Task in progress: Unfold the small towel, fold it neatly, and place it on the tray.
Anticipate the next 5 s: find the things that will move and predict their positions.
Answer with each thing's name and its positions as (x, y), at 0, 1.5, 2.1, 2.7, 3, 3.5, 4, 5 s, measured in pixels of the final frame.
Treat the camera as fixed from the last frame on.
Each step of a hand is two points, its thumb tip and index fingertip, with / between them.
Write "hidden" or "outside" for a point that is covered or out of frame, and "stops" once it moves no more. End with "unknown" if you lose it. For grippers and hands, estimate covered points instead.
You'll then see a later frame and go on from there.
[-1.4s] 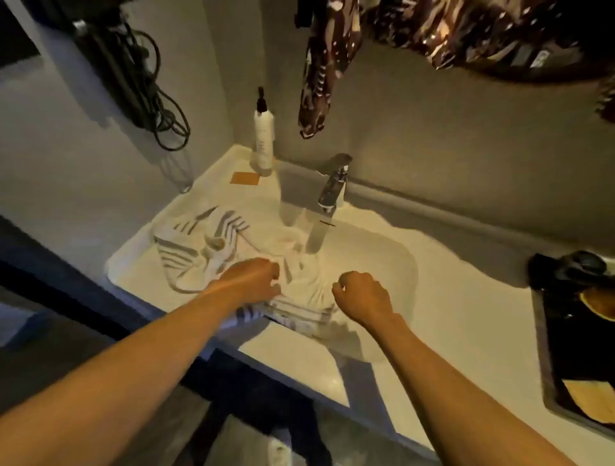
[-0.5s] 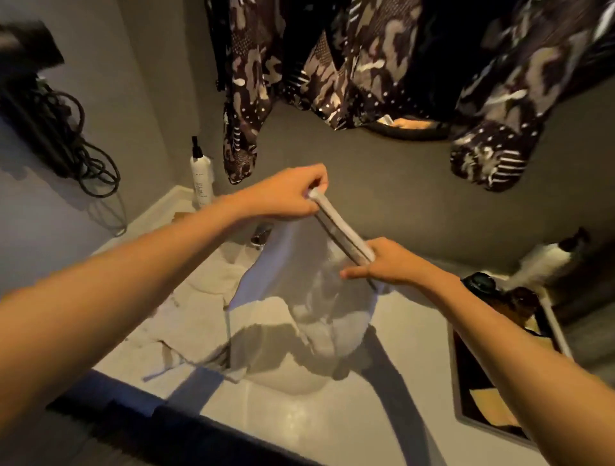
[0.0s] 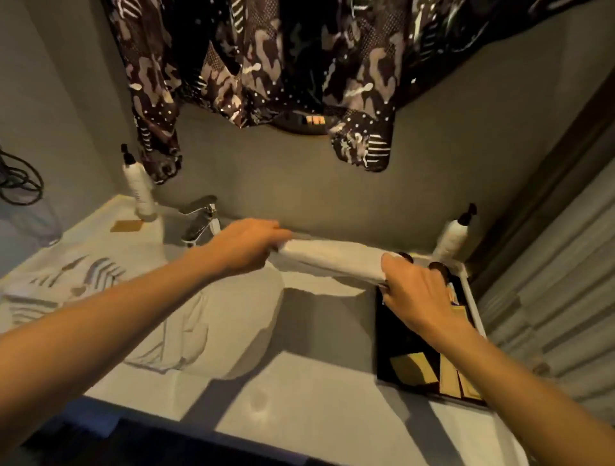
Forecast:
small white towel with gray stripes: (332, 260) (312, 390) (309, 395) (337, 422) (293, 421) (309, 394) (303, 403) (308, 381)
left hand: (263, 249)/(280, 246) (289, 368)/(294, 362) (299, 399)/(308, 369) (290, 412)/(298, 409) (262, 374)/(272, 378) (302, 395)/(313, 370) (276, 431)/(289, 416) (294, 372)/(281, 371)
right hand: (387, 284)/(390, 271) (342, 385)/(335, 380) (344, 397)/(354, 380) (386, 402)/(393, 400) (291, 378)/(296, 400) (324, 391)/(327, 368) (328, 439)/(323, 420) (323, 379)/(344, 386)

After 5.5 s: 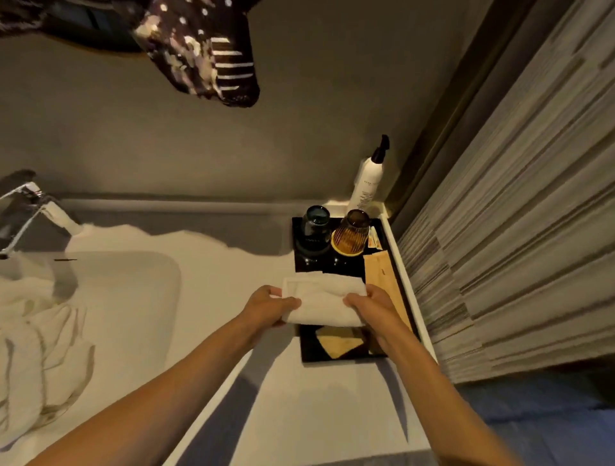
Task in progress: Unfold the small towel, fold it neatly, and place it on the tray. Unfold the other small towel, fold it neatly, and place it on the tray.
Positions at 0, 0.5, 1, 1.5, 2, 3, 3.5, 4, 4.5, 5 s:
small white towel with gray stripes: (324, 299) (337, 260) (335, 259) (329, 264) stops
small white towel with gray stripes: (34, 365) (34, 365) (34, 365) (34, 365) (65, 378) (219, 247) (274, 252) (236, 378) (239, 356) (243, 353)
left hand: (298, 301)/(286, 299) (326, 291)/(330, 269) (326, 282)/(332, 254) (169, 278)/(174, 258) outside (96, 247)/(108, 232) (113, 279)/(139, 271) (83, 465)/(103, 464) (140, 334)/(150, 327) (189, 387)/(202, 355)
right hand: (346, 297)/(348, 292) (356, 268)/(353, 252) (349, 268)/(344, 261) (224, 246)/(218, 237) outside/(32, 364) (183, 219)/(177, 222) (306, 270)/(305, 271) outside (279, 351)/(268, 350) (260, 351)/(277, 331)

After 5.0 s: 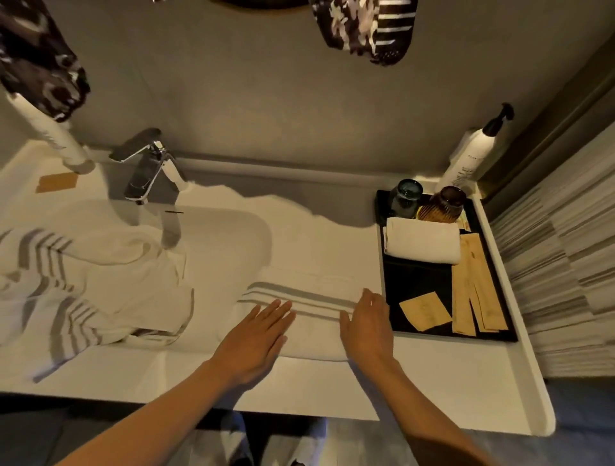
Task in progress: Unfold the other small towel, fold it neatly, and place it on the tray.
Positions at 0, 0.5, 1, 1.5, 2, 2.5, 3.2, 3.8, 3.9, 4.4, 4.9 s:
small white towel with gray stripes: (312, 315) (323, 325) (315, 344) (310, 336) (313, 340) (313, 348) (315, 334) (416, 298) (433, 283) (438, 274) (432, 276)
left hand: (284, 335)/(293, 309) (320, 358)/(332, 337) (280, 289)/(291, 310) (294, 336)/(301, 304) (292, 405)/(298, 350) (289, 340)/(291, 338) (299, 320)/(268, 320) (382, 296)/(380, 290) (400, 279)/(390, 277) (420, 297)/(426, 269) (413, 293)/(417, 274)
right hand: (344, 314)/(360, 298) (371, 302)/(379, 300) (285, 308)/(290, 326) (317, 327)/(321, 298) (316, 417)/(325, 349) (333, 376)/(330, 371) (341, 327)/(363, 335) (443, 304)/(446, 300) (455, 284)/(464, 282) (441, 291)/(440, 273) (439, 295)/(436, 280)

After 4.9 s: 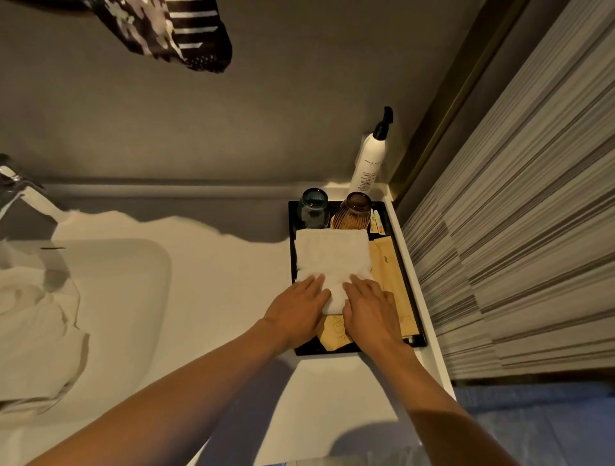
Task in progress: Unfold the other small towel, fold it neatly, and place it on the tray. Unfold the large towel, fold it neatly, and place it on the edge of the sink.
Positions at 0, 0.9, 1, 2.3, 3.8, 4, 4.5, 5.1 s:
large white towel with gray stripes: (34, 346) (34, 346) (34, 346) (185, 302) (85, 181) (64, 55) (185, 200) (282, 171)
left hand: (322, 311)/(327, 289) outside outside (49, 386)/(76, 338) unknown
right hand: (352, 308)/(348, 292) (59, 309)/(74, 303) (11, 351)/(30, 344) (38, 263)/(55, 280) (11, 122)/(17, 133) outside (217, 211)/(249, 198) (595, 133)/(613, 100)

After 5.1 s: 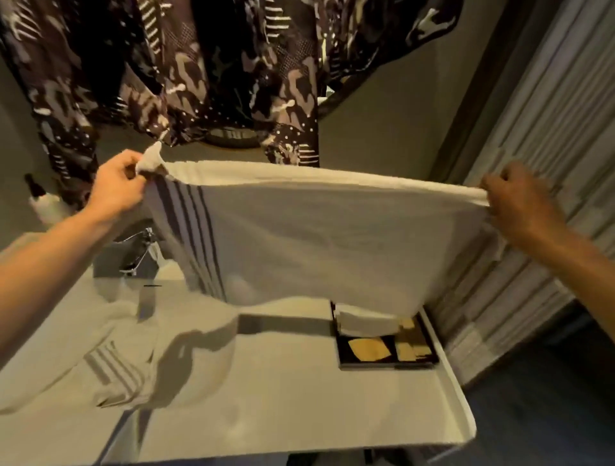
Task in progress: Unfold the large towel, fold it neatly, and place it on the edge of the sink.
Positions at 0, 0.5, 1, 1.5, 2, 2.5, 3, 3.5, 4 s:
large white towel with gray stripes: (322, 235) (309, 341) (324, 353) (320, 338) (321, 337) (312, 331) (277, 337) (256, 333) (268, 342)
left hand: (142, 179)/(155, 170) (163, 383)/(176, 383) (307, 353)/(305, 356) (407, 325)/(415, 324) (405, 310)/(409, 313) (389, 281)/(389, 286) (307, 288)/(304, 276) (183, 343)/(183, 345) (210, 365)/(182, 378)
right hand: (490, 207)/(491, 194) (456, 437)/(444, 413) (442, 360)/(441, 351) (421, 325)/(426, 322) (419, 324)/(425, 315) (378, 292)/(377, 287) (319, 335)/(322, 341) (164, 373)/(181, 381) (206, 344)/(214, 337)

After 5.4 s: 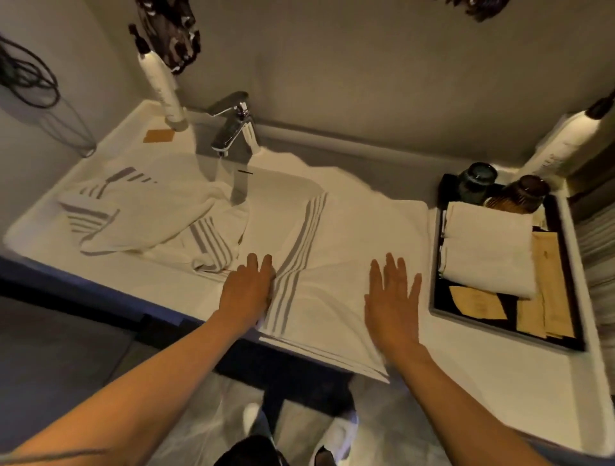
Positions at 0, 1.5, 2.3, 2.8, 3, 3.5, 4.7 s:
large white towel with gray stripes: (341, 279) (332, 290) (346, 281) (355, 286) (352, 284) (413, 308) (352, 294)
left hand: (262, 293)/(266, 264) (264, 234)/(269, 231) (353, 278)/(361, 253) (339, 294)/(350, 277) (337, 290)/(352, 273) (375, 317)/(393, 299) (339, 283)/(347, 257)
right hand: (371, 295)/(379, 268) (424, 277)/(426, 293) (373, 269)/(380, 247) (393, 302)/(415, 291) (392, 273)/(422, 279) (474, 301)/(493, 297) (356, 291)/(365, 267)

